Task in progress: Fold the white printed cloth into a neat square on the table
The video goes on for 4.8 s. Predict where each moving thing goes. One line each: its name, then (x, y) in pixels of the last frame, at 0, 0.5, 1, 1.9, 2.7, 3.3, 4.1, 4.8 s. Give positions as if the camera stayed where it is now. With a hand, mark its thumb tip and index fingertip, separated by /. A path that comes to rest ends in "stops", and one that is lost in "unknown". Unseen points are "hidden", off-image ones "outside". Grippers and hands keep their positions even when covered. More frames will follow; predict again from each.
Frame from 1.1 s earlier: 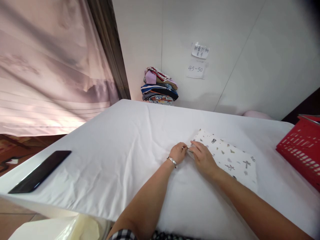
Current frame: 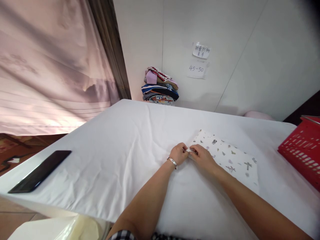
right hand: (192, 152)/(190, 151) (193, 151)/(191, 152) (193, 152)/(191, 151) (193, 151)/(191, 151) (206, 164)/(201, 164) (238, 188)/(233, 182) (213, 162)/(211, 167) (212, 165)/(211, 170)

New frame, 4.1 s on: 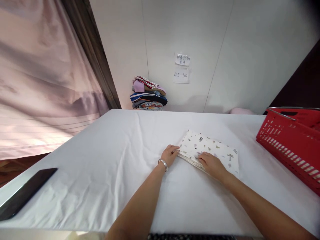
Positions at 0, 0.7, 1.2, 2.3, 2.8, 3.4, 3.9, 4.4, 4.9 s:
right hand: (201, 158)/(199, 163) (200, 162)/(199, 167) (199, 162)/(197, 165) (198, 159)/(196, 161) (190, 155)/(189, 158) (182, 155)/(179, 154) stops

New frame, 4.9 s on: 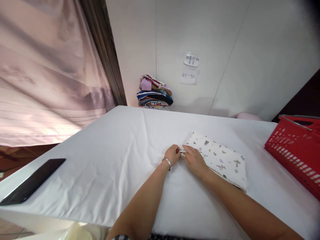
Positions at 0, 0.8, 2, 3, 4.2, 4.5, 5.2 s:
right hand: (186, 156)/(183, 156) (187, 156)/(183, 156) (187, 156)/(189, 159) (189, 154)/(189, 157) (192, 159)/(188, 158) (199, 162)/(195, 161) (196, 159)/(196, 163)

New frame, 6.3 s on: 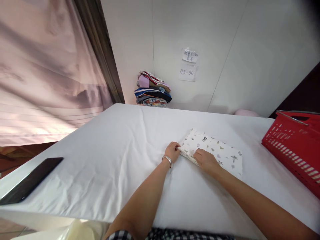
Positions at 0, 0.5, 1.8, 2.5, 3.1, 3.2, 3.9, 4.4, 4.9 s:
white printed cloth: (212, 153) (212, 152) (211, 153) (214, 156) (210, 156) (210, 155) (210, 155) (192, 151) (183, 152)
left hand: (177, 150)/(180, 148) (178, 150)/(181, 144) (180, 153)/(182, 148) (192, 149)/(188, 143) (196, 151)/(190, 144) (197, 149)/(190, 142) (189, 138)/(183, 135) (172, 137)/(166, 136) (163, 143)/(159, 143)

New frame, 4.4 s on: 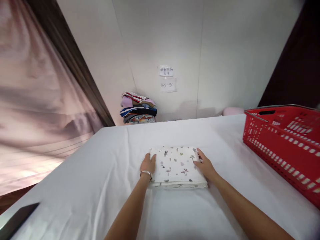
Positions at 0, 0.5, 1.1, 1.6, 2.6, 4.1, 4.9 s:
white printed cloth: (177, 166) (167, 169) (167, 167) (167, 169) stops
left hand: (154, 156)/(150, 155) (147, 164)/(144, 164) (148, 164)/(144, 162) (146, 178)/(142, 171) (146, 192)/(148, 185) stops
right hand: (196, 162)/(197, 149) (167, 161)/(166, 152) (183, 167)/(181, 161) (201, 175)/(199, 174) (196, 175)/(195, 168) (194, 177)/(197, 167) (194, 174)/(195, 173)

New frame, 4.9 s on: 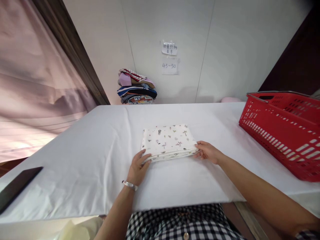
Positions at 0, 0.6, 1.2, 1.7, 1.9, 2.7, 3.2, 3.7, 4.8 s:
right hand: (194, 145)/(194, 146) (195, 145)/(199, 148) (195, 145)/(198, 151) (198, 152)/(195, 148) (198, 152)/(195, 149) (198, 153)/(193, 147) (200, 152)/(198, 146) stops

